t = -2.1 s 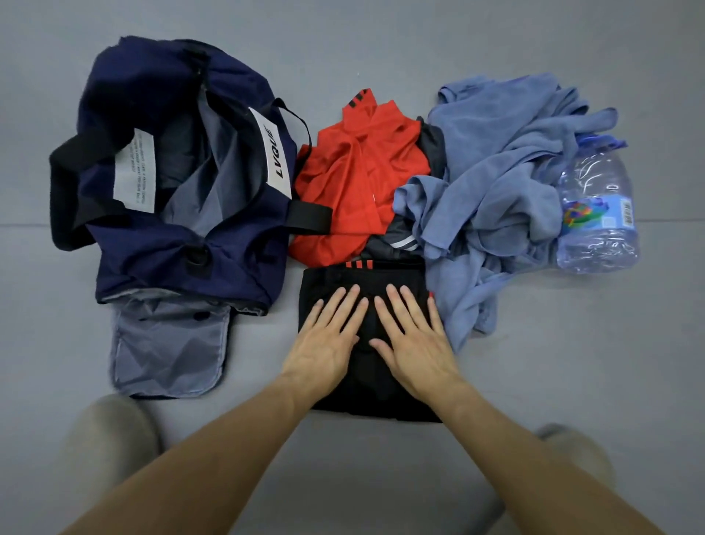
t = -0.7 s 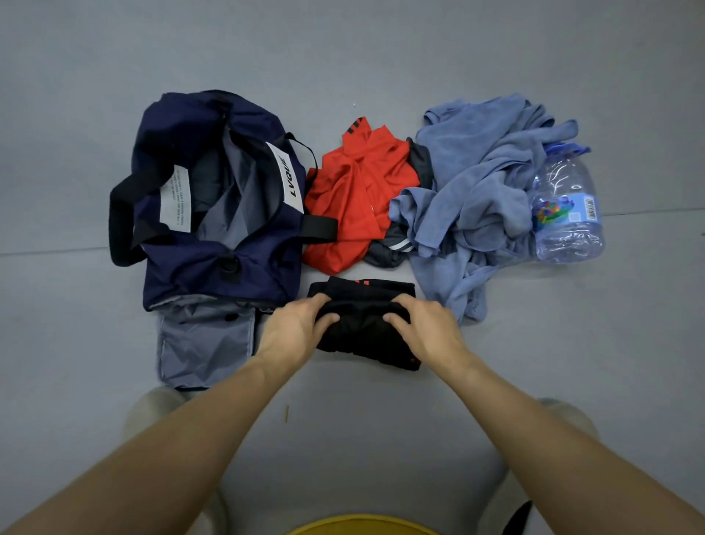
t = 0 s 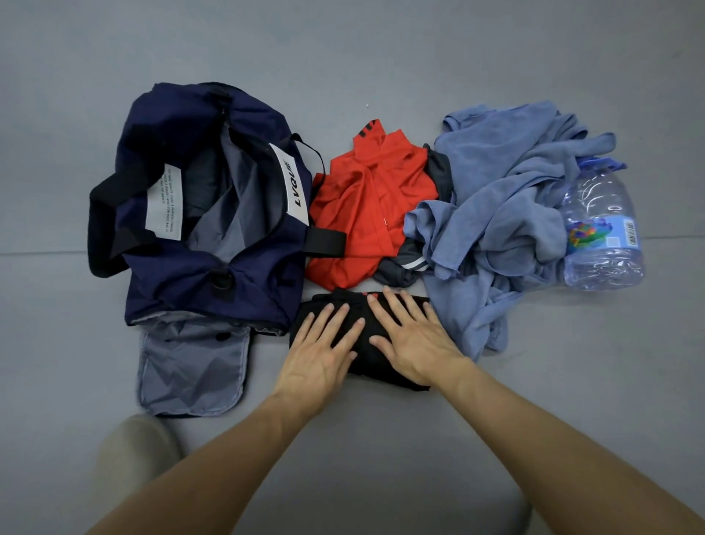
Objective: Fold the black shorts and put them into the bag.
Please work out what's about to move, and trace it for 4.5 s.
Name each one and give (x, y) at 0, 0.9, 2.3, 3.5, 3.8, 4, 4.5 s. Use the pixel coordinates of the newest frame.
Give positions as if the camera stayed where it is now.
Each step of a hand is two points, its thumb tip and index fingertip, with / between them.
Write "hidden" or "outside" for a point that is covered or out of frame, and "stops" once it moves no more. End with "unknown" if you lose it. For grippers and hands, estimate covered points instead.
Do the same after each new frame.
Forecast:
black shorts: (363, 340) (358, 377) (183, 206) (193, 188) (193, 189) (193, 182) (192, 177)
left hand: (348, 350)/(353, 320) (352, 357)/(350, 316) (142, 155)/(128, 111) (85, 165)/(93, 126) (72, 172)/(87, 130) (56, 162)/(75, 120) (56, 178)/(71, 134)
right hand: (374, 332)/(374, 292) (368, 372)/(375, 327) (188, 181)/(155, 148) (162, 174)/(158, 136) (146, 195)/(144, 154) (153, 189)/(140, 149) (148, 204)/(139, 155)

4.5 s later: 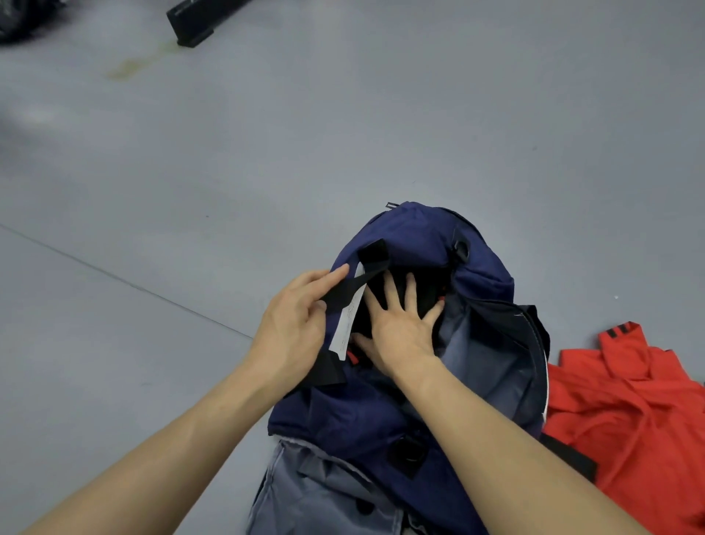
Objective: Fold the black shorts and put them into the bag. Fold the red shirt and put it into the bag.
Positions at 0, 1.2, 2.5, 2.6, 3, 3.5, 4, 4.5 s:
black shorts: (397, 309) (408, 327) stops
red shirt: (628, 425) (623, 443) hidden hidden hidden hidden hidden hidden
left hand: (311, 303)/(347, 266) outside/(588, 524) unknown
right hand: (353, 331)/(366, 278) outside/(623, 505) unknown

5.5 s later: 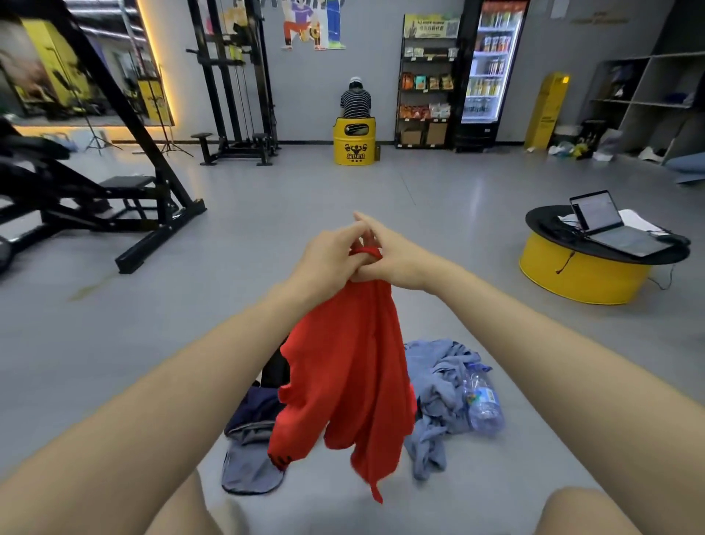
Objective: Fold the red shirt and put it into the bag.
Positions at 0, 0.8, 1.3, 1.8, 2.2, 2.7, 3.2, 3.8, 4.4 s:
red shirt: (350, 364) (364, 387) (351, 425) (366, 405) (354, 429) (351, 420) (355, 427) (360, 438) (358, 374)
left hand: (367, 259)/(370, 250) (335, 319)/(332, 319) (354, 344)/(344, 343) (325, 403)/(335, 405) (304, 351)/(308, 365) (302, 337)/(304, 335) (345, 330)/(338, 344) (343, 327)/(369, 337) (366, 270)/(366, 254)
right hand: (354, 279)/(352, 224) (396, 310)/(389, 298) (356, 328)/(346, 327) (383, 304)/(383, 309) (394, 339)/(390, 330) (409, 315)/(411, 325) (373, 326)/(371, 328) (359, 343)/(354, 345) (368, 266)/(372, 258)

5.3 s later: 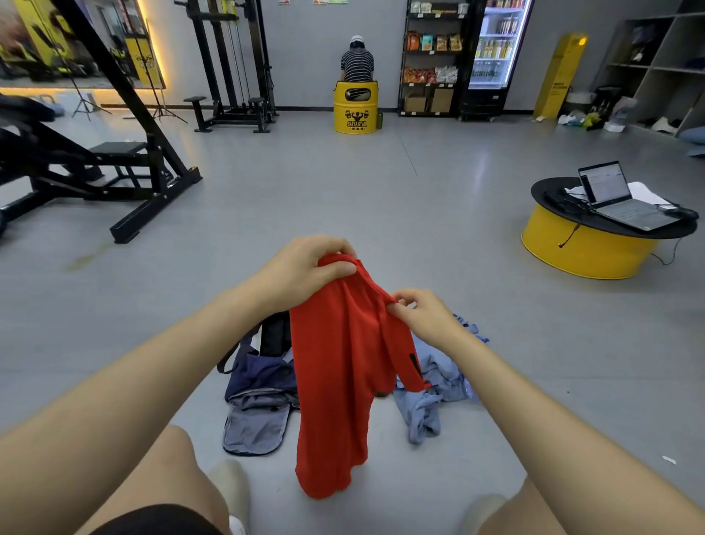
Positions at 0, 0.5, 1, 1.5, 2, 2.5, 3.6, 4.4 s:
red shirt: (342, 364) (336, 383) (341, 371) (351, 303) (352, 360) (364, 448) (364, 440) (365, 438)
left hand: (353, 264)/(356, 264) (355, 269)/(361, 260) (342, 290)/(340, 269) (341, 214)/(341, 207) (338, 355)/(342, 343) (335, 496)/(336, 484) (343, 399)/(341, 385) (356, 475)/(359, 454)
right hand: (390, 305)/(385, 314) (357, 275)/(349, 262) (362, 282)/(351, 260) (376, 220)/(361, 200) (371, 353)/(355, 333) (367, 498)/(349, 479) (372, 391)/(372, 379) (369, 481)/(372, 455)

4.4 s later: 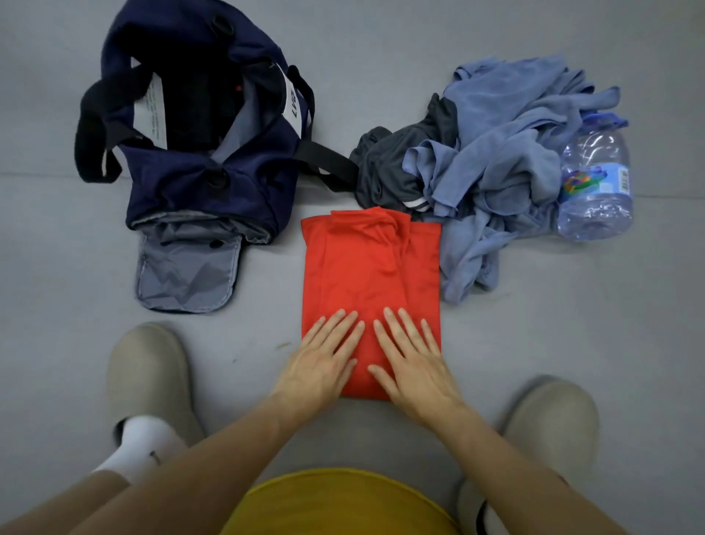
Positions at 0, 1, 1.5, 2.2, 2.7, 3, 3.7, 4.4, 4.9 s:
red shirt: (370, 300) (356, 299) (357, 283) (358, 285) (358, 291) (354, 322) (361, 311) (351, 322) (345, 317)
left hand: (352, 359)/(357, 324) (320, 351)/(321, 332) (323, 298)/(307, 285) (328, 350)/(335, 298) (328, 341)/(339, 301) (330, 368)/(332, 337) (332, 314)/(321, 290) (329, 338)/(340, 303) (324, 331)/(343, 308)
right hand: (372, 368)/(379, 324) (375, 377)/(370, 362) (365, 326)/(358, 288) (361, 355)/(362, 303) (372, 359)/(365, 315) (373, 375)/(361, 339) (359, 377)/(365, 315) (366, 341)/(363, 306) (366, 319)/(386, 319)

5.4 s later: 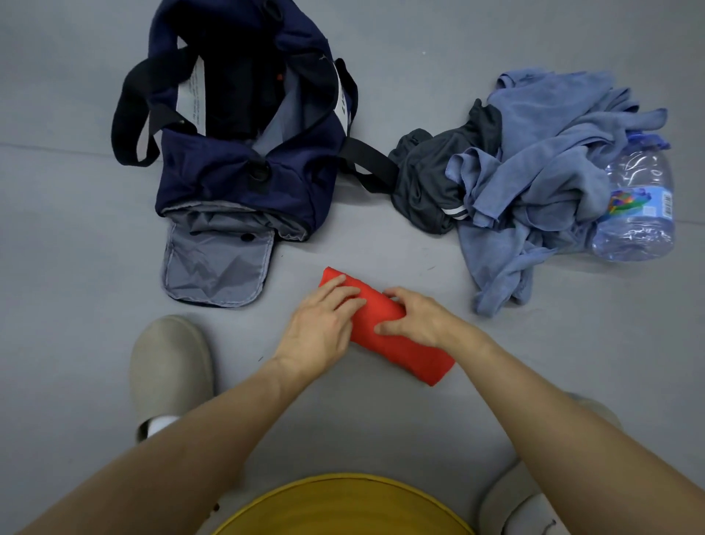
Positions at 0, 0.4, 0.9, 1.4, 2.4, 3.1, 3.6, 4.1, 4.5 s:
red shirt: (386, 328) (346, 340) (249, 240) (234, 75) (220, 106) (192, 101) (203, 120) (192, 130) (206, 124)
left hand: (345, 317)/(360, 299) (334, 323)/(333, 306) (221, 187)/(226, 167) outside (156, 113)/(148, 59) (151, 120)/(141, 56) (133, 124)/(125, 62) (125, 128)/(107, 57) (148, 133)/(114, 66)
right hand: (374, 330)/(382, 295) (340, 338)/(342, 316) (252, 209)/(258, 207) (239, 18)/(242, 53) (216, 107)/(218, 110) (176, 149)/(180, 71) (192, 167)/(183, 118) (186, 173)/(173, 112) (202, 164)/(190, 101)

